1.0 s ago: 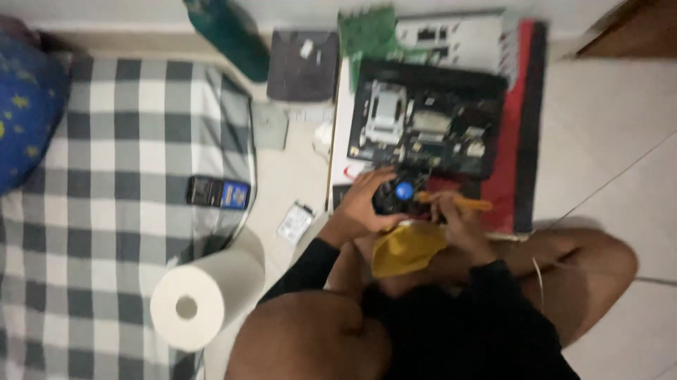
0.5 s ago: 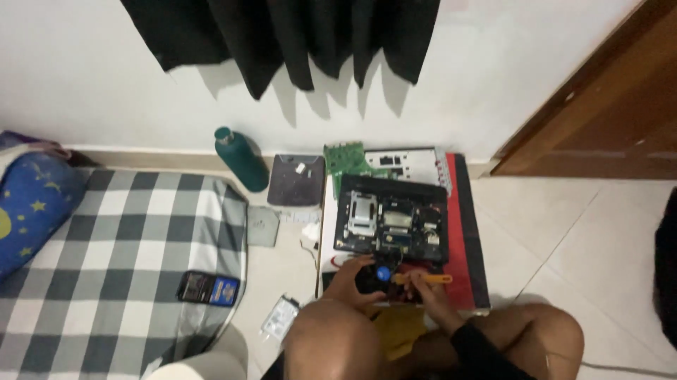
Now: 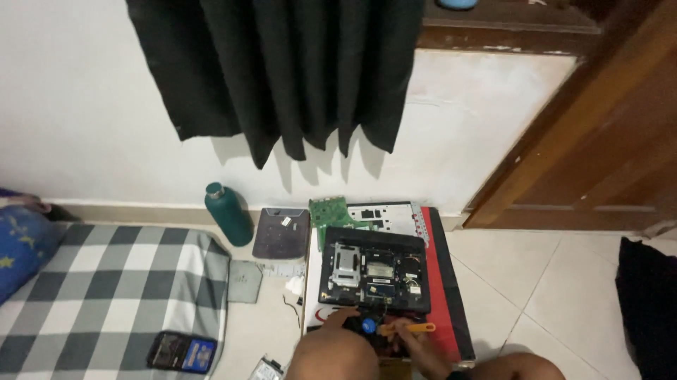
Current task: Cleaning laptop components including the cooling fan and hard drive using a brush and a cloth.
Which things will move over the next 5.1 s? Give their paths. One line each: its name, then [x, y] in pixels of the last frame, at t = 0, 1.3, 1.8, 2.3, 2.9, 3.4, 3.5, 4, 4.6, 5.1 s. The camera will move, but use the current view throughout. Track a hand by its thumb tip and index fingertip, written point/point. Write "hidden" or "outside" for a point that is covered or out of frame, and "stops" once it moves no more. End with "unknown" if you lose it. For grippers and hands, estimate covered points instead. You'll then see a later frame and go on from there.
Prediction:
yellow cloth: [395, 369] [395, 369] outside outside outside outside outside [345, 337] [409, 198] [414, 199]
orange-handled brush: [408, 328] [418, 323] [416, 316] [412, 318] [423, 305] [422, 312] [424, 317] [413, 314] [414, 317] [423, 303]
right hand: [399, 324]/[387, 331] [409, 319]/[399, 318] [407, 312]/[397, 310] [405, 317]/[393, 318] [408, 305]/[401, 306] [413, 314]/[402, 310] [413, 315]/[403, 312] [407, 315]/[396, 313] [405, 316]/[397, 314] [410, 299]/[406, 297]

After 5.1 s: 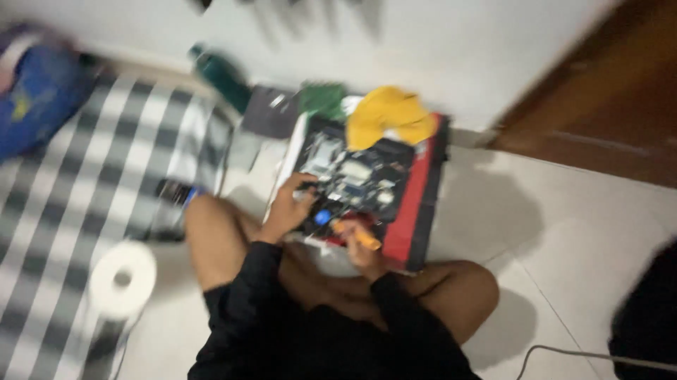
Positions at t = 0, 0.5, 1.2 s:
left hand: [315, 191]/[319, 180] [318, 238]/[307, 200] [317, 238]/[307, 199]
right hand: [345, 228]/[341, 226] [348, 225]/[349, 222] [332, 223]/[330, 221]

